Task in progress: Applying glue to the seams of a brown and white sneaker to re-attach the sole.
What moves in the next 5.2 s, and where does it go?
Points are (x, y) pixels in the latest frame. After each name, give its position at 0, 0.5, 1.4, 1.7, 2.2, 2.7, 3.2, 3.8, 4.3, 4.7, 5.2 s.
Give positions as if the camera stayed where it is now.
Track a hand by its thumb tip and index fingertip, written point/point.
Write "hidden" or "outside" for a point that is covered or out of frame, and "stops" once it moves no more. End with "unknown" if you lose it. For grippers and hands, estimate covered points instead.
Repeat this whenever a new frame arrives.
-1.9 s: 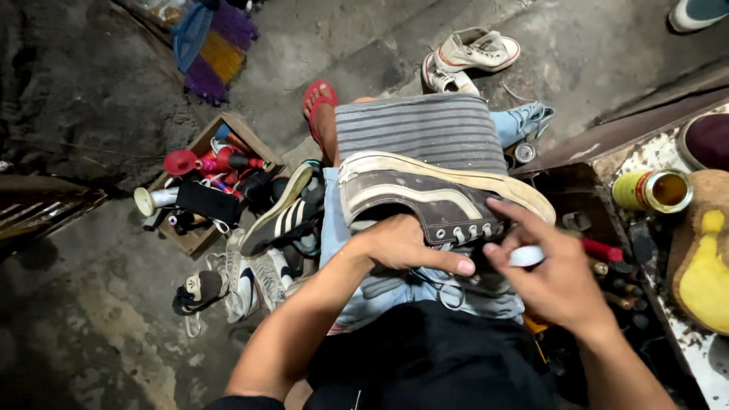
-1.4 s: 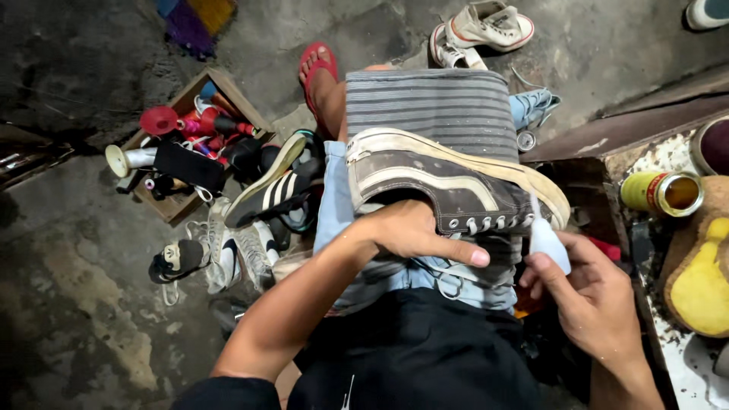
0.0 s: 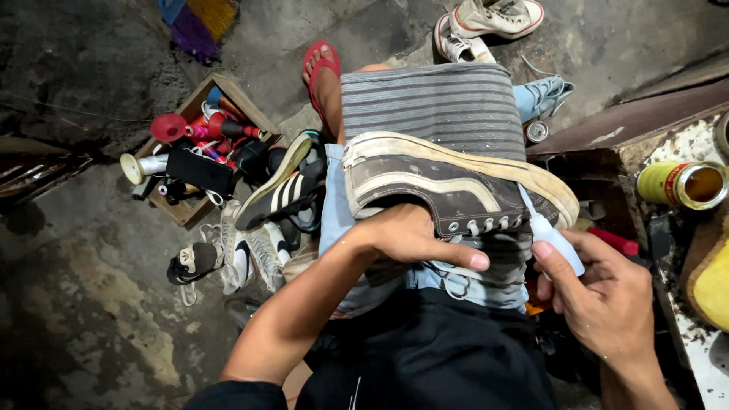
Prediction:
brown and white sneaker: (456, 187) (461, 190) (445, 193) (447, 191) (463, 222) (461, 223) (470, 227) (469, 225) (470, 226) (471, 231) (539, 207)
small white glue bottle: (554, 241) (619, 168) (557, 179) (559, 181) (541, 284) (539, 280) (539, 267) (543, 290) (544, 283) (543, 268) (677, 279)
left hand: (480, 262)/(495, 220) (481, 258)/(497, 217) (477, 246)/(494, 200) (482, 247)/(495, 196) (466, 261)/(479, 262) (458, 263)/(473, 264) (458, 259)/(476, 260) (454, 256)/(471, 257) (458, 255)/(471, 253) (461, 257)/(478, 255) (449, 197)/(493, 188)
right hand: (542, 245)/(537, 241) (573, 169)/(578, 153) (512, 197)/(517, 184) (505, 193)/(522, 189) (506, 261)/(515, 264) (502, 252)/(514, 263) (502, 240)/(517, 259) (506, 271)/(513, 262) (504, 260)/(515, 257) (501, 245)/(513, 249) (694, 250)/(693, 258)

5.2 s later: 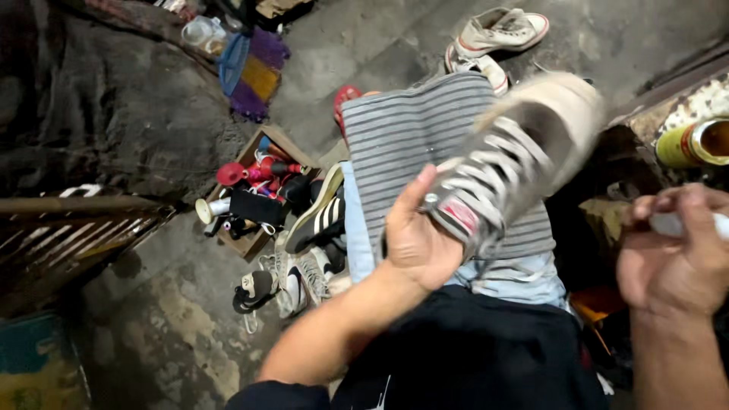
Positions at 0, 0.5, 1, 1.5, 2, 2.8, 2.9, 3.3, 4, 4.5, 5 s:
brown and white sneaker: (507, 165) (465, 163) (463, 188) (447, 178) (451, 175) (452, 170) (453, 171) (453, 170) (452, 170) (453, 176) (454, 177)
small white glue bottle: (681, 224) (523, 240) (551, 92) (540, 110) (513, 218) (498, 206) (497, 205) (490, 198) (492, 208) (557, 176) (524, 168)
left hand: (430, 169)/(468, 157) (459, 183)/(472, 179) (470, 231)/(475, 209) (493, 220)/(490, 202) (478, 204)/(469, 202) (471, 201)/(477, 208) (471, 201)/(478, 209) (474, 204)/(488, 229) (474, 206)/(488, 236) (476, 221)/(478, 194) (472, 228)/(482, 203)
right hand: (690, 192)/(693, 201) (475, 246)/(487, 219) (455, 129)/(478, 97) (494, 141)/(512, 91) (509, 229)/(506, 203) (493, 213)/(493, 207) (492, 210)/(491, 205) (485, 201)/(483, 199) (488, 210)/(489, 213) (531, 176)/(529, 171) (489, 151)/(491, 159)

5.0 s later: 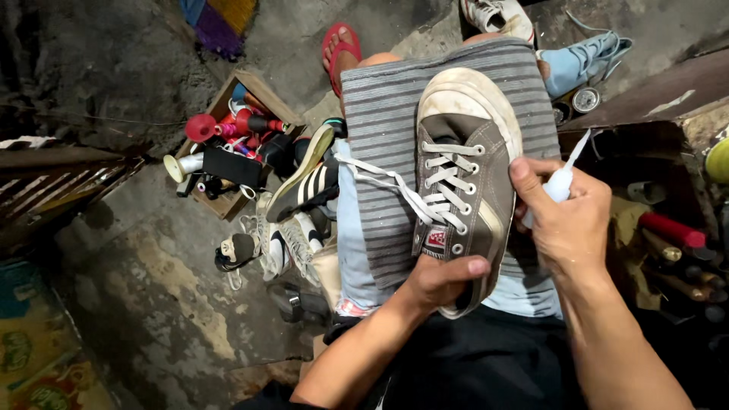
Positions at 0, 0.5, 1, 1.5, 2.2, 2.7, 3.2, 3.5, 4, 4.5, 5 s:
brown and white sneaker: (467, 188) (466, 188) (467, 194) (464, 204) (490, 211) (477, 202) (469, 194) (471, 193) (470, 191) (470, 192) (473, 213)
small white glue bottle: (556, 187) (560, 180) (563, 188) (565, 203) (632, 229) (562, 260) (532, 254) (531, 250) (519, 246) (524, 264) (586, 226)
left hand: (484, 260)/(497, 225) (479, 264)/(497, 210) (484, 259)/(491, 210) (486, 258)/(496, 214) (545, 239)/(529, 220) (507, 226)/(489, 204) (495, 226)/(528, 243) (495, 225)/(527, 251) (484, 224)/(508, 267) (485, 225)/(510, 270) (457, 243)/(521, 233)
right hand: (516, 160)/(514, 166) (519, 157)/(518, 168) (519, 165)/(517, 166) (513, 206)/(522, 169) (626, 230)/(612, 194) (559, 269)/(548, 251) (527, 258)/(512, 251) (527, 252)/(509, 242) (512, 248)/(507, 240) (518, 263)/(516, 260) (566, 199)/(542, 189)

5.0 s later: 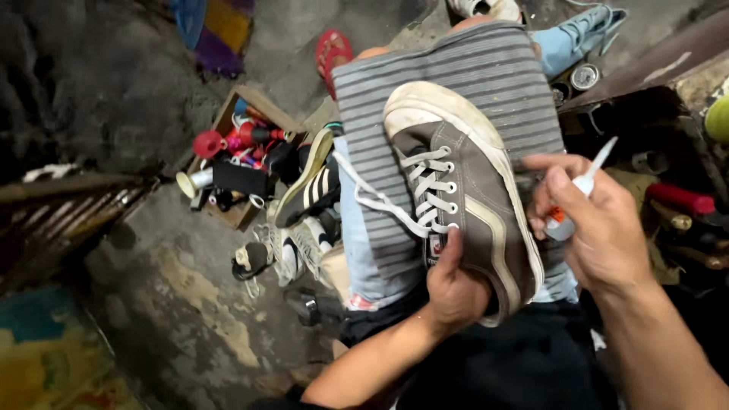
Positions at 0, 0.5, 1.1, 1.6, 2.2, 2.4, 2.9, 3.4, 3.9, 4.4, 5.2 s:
brown and white sneaker: (465, 196) (455, 192) (458, 193) (462, 191) (460, 191) (464, 194) (465, 193) (468, 191) (452, 175) (445, 173) (440, 174)
small white glue bottle: (575, 196) (548, 197) (553, 190) (543, 149) (552, 193) (535, 131) (538, 133) (550, 146) (656, 232) (592, 239) (503, 240)
left hand: (452, 227)/(515, 211) (453, 232)/(483, 202) (450, 230)/(491, 204) (460, 229)/(462, 206) (458, 224)/(494, 196) (457, 226)/(478, 202) (459, 225)/(485, 196) (460, 222)/(479, 192) (498, 201)/(489, 209) (490, 187)/(471, 166) (471, 210)/(501, 219)
right hand: (551, 171)/(529, 164) (495, 177)/(506, 167) (510, 173)/(509, 166) (488, 133)/(497, 135) (503, 171)/(510, 154) (481, 125)/(486, 108) (480, 126)/(488, 110) (490, 138)/(497, 128) (627, 231)/(637, 197) (575, 261)/(567, 212) (499, 255)/(490, 231)

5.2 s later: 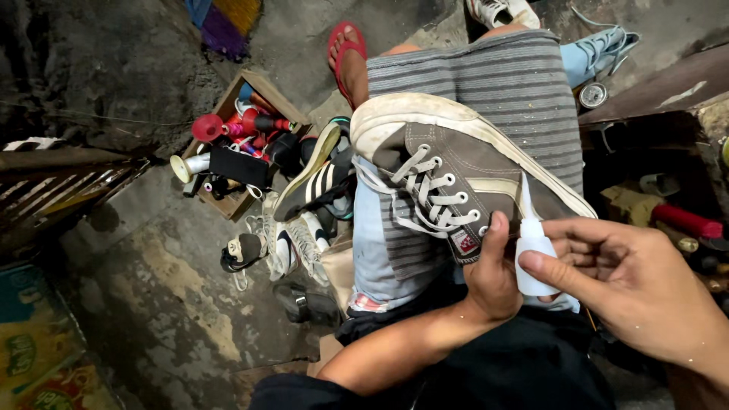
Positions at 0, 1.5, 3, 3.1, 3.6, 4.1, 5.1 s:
brown and white sneaker: (465, 180) (466, 181) (472, 188) (472, 188) (470, 192) (467, 195) (471, 189)
small white glue bottle: (534, 253) (534, 251) (655, 199) (623, 165) (572, 170) (574, 174) (679, 179)
left hand: (494, 219)/(524, 230) (505, 219)/(606, 236) (489, 227)/(477, 206) (490, 229)/(484, 212) (498, 235)/(483, 195) (494, 237)/(479, 202) (536, 233)/(512, 204)
right hand: (530, 268)/(520, 242) (524, 261)/(516, 250) (626, 228)/(608, 192) (587, 170)/(570, 157) (520, 167)/(513, 157) (516, 178)/(510, 161) (626, 198)/(627, 163)

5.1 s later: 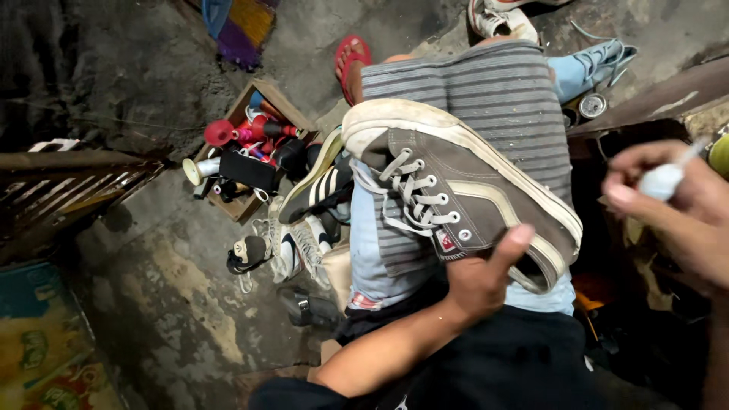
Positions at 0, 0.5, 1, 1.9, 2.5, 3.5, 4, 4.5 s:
small white glue bottle: (662, 180) (588, 279) (556, 277) (556, 277) (599, 194) (568, 189) (587, 183) (635, 219)
left hand: (522, 229)/(501, 203) (530, 219)/(514, 209) (528, 220)/(521, 201) (528, 222)/(522, 203) (520, 237)/(479, 204) (522, 234)/(493, 205) (528, 222)/(493, 191) (550, 220)/(532, 197)
right hand: (612, 198)/(613, 165) (583, 304)/(557, 264) (539, 292)/(533, 293) (536, 287)/(535, 295) (567, 203)/(556, 180) (510, 187)/(523, 193) (529, 184)/(529, 185) (587, 219)/(576, 184)

